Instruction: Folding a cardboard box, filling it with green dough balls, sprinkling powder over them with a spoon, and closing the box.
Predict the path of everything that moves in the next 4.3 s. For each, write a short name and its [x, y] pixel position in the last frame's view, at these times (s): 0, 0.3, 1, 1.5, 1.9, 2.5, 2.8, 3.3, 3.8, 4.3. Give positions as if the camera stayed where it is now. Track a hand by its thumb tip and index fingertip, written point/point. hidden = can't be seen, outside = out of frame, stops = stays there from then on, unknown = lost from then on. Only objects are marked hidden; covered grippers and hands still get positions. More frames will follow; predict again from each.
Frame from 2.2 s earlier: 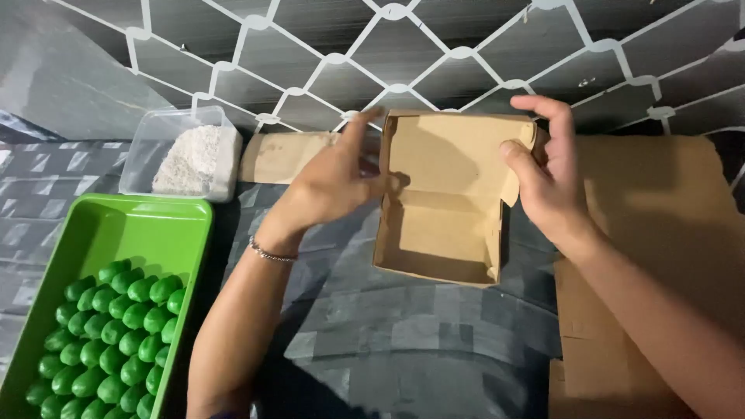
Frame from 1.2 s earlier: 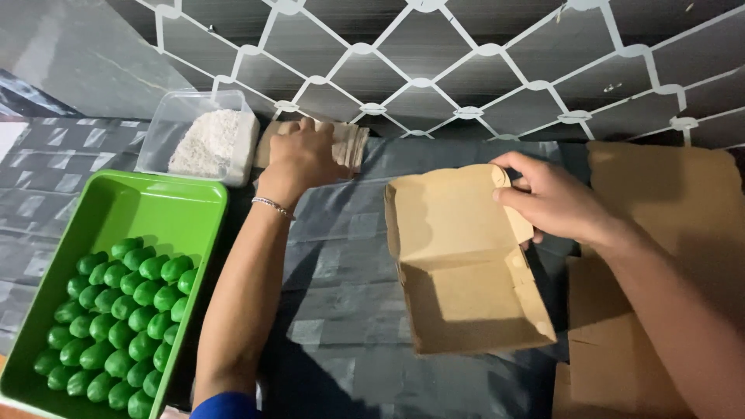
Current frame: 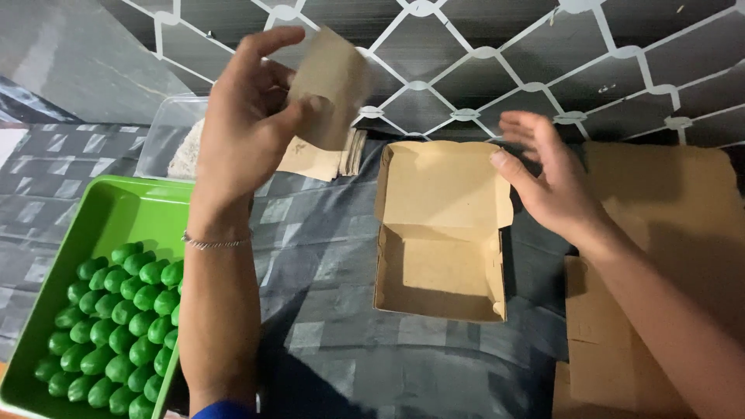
brown cardboard box: [442, 229] [442, 229] [442, 229] [442, 229] [442, 229] [442, 229] [442, 229] [441, 241] [440, 242] [394, 264]
brown paper liner sheet: [328, 88] [435, 166] [440, 258] [441, 262] [446, 259] [446, 273] [446, 274] [444, 276] [437, 279] [400, 298]
left hand: [310, 106]/[303, 37] [396, 171]/[379, 53] [398, 231]/[406, 228] [426, 245]/[431, 235] [435, 327]/[408, 297] [391, 322]/[383, 316] [394, 314]/[396, 312] [390, 307]/[384, 304] [385, 315]/[379, 316] [356, 342]/[359, 331]
right hand: [498, 157]/[505, 117] [518, 185]/[518, 104] [464, 248]/[459, 242] [482, 257]/[465, 251] [452, 356]/[455, 301] [467, 326]/[463, 321] [467, 328]/[467, 328] [495, 260]/[468, 246] [457, 358]/[469, 320] [432, 364]/[442, 337]

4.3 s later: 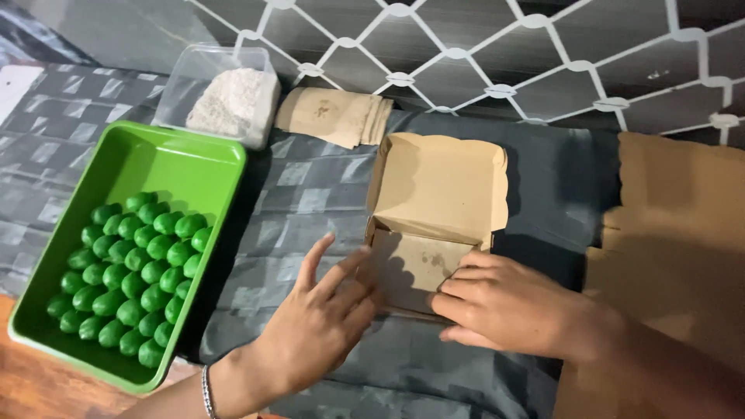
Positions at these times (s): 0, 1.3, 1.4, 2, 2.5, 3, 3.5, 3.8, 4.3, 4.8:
brown cardboard box: [434, 226] [379, 220] [380, 221] [380, 218] [384, 215] [386, 216] [385, 214] [386, 210] stops
brown paper liner sheet: [421, 268] [393, 249] stops
green dough ball: [201, 239] [202, 236] [193, 230] [371, 263] [366, 248] [362, 236] [358, 225] stops
green dough ball: [190, 226] [190, 226] [190, 226] [190, 226] [190, 226] [190, 226] [190, 226] [190, 223] [191, 218] [356, 225]
left hand: [370, 308]/[374, 298] [205, 250]/[215, 222] [209, 240]/[204, 213] [367, 266]/[369, 256] [359, 228]/[356, 228] [354, 218]/[357, 215] [305, 188]/[290, 188] [212, 223]/[205, 202] [204, 227]/[195, 207] [349, 241]/[359, 216]
right hand: [441, 338]/[454, 313] [417, 308]/[421, 295] [416, 306]/[421, 295] [416, 308]/[419, 298] [418, 309]/[417, 298] [418, 307]/[420, 302] [415, 304]/[415, 296] [415, 303]/[415, 294] stops

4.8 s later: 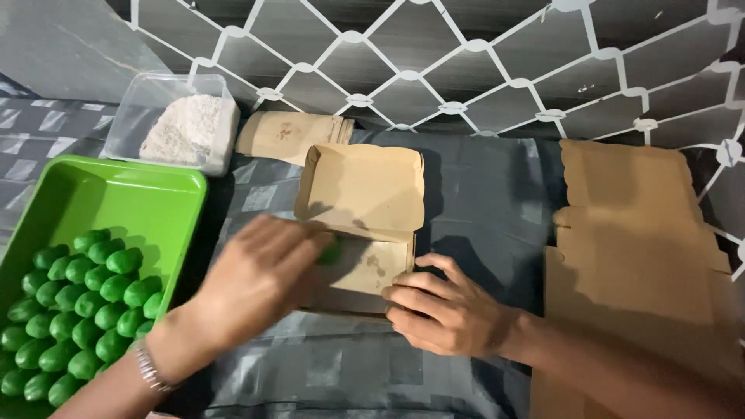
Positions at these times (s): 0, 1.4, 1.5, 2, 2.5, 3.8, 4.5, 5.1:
brown cardboard box: [359, 230] [369, 225] [370, 225] [370, 223] [368, 226] [369, 225] stops
green dough ball: [327, 249] [364, 244] stops
green dough ball: [123, 260] [123, 260] [123, 260] [123, 260] hidden [330, 243] hidden hidden
left hand: [321, 265]/[330, 240] [354, 247]/[347, 254] [356, 246]/[345, 241] [352, 250]/[344, 242] [139, 261]/[147, 239] [334, 259]/[323, 229] [399, 261]/[414, 253] [363, 243]/[365, 245]

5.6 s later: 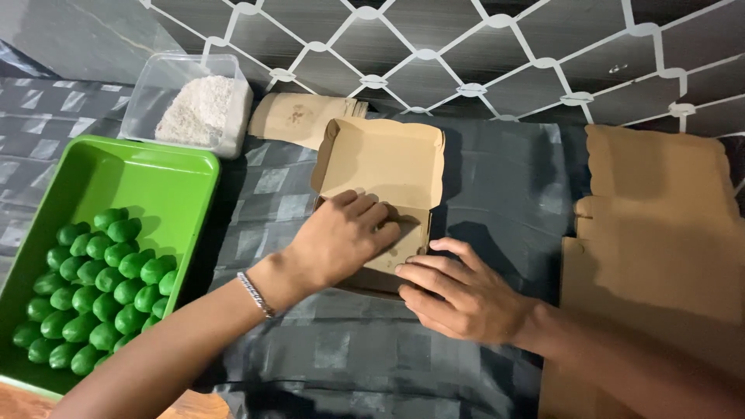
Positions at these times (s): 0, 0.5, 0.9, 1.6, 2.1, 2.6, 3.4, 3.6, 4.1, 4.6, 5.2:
green dough ball: [125, 229] [125, 229] [125, 229] [113, 227] [109, 226] [155, 198] [421, 241] [420, 238] [417, 231] stops
left hand: [387, 231]/[387, 230] [354, 239]/[347, 220] [359, 221]/[357, 229] [232, 171]/[229, 193] [124, 241]/[121, 210] [167, 209]/[160, 194] [419, 229]/[434, 217] [426, 233]/[436, 220] [401, 227]/[418, 213] [115, 193]/[102, 172] [128, 213]/[114, 193]

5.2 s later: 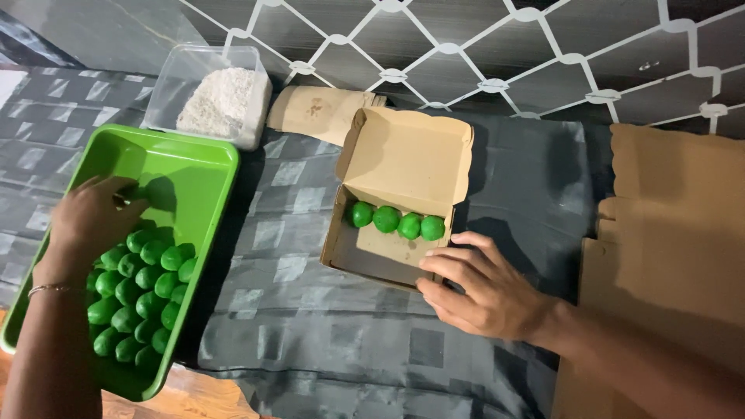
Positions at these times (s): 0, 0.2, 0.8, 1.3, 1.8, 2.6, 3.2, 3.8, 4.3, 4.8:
green dough ball: [126, 196] [148, 175] [367, 231] [361, 241] [358, 239] stops
green dough ball: [187, 270] [187, 270] [187, 270] [187, 270] [187, 270] [187, 270] [189, 269] [193, 233] [386, 243] hidden
left hand: [146, 202]/[133, 181] [160, 183]/[149, 159] [358, 240]/[361, 227] [351, 253]/[358, 228] [349, 228]/[351, 219] [101, 218]/[92, 213] [188, 290]/[203, 254] [212, 240]/[206, 218] [374, 250]/[374, 241] [386, 241]/[391, 234]

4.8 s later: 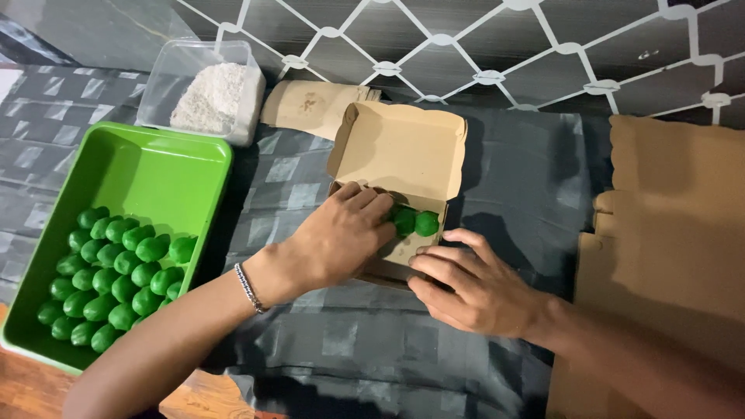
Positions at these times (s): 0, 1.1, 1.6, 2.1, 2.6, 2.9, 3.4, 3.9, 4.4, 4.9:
green dough ball: [183, 248] [183, 248] [175, 248] [194, 200] [401, 253] [400, 251] [398, 248] stops
green dough ball: [151, 248] [151, 248] [151, 248] [151, 248] [151, 248] [151, 248] [151, 248] [153, 245] [153, 242] [179, 192]
left hand: [379, 238]/[384, 231] [173, 207]/[162, 175] [186, 269]/[197, 235] [215, 206]/[198, 192] [385, 261]/[403, 245] [402, 248]/[406, 241] [406, 254]/[407, 238] [217, 194]/[235, 188] [152, 265]/[160, 233] [187, 194]/[167, 188]

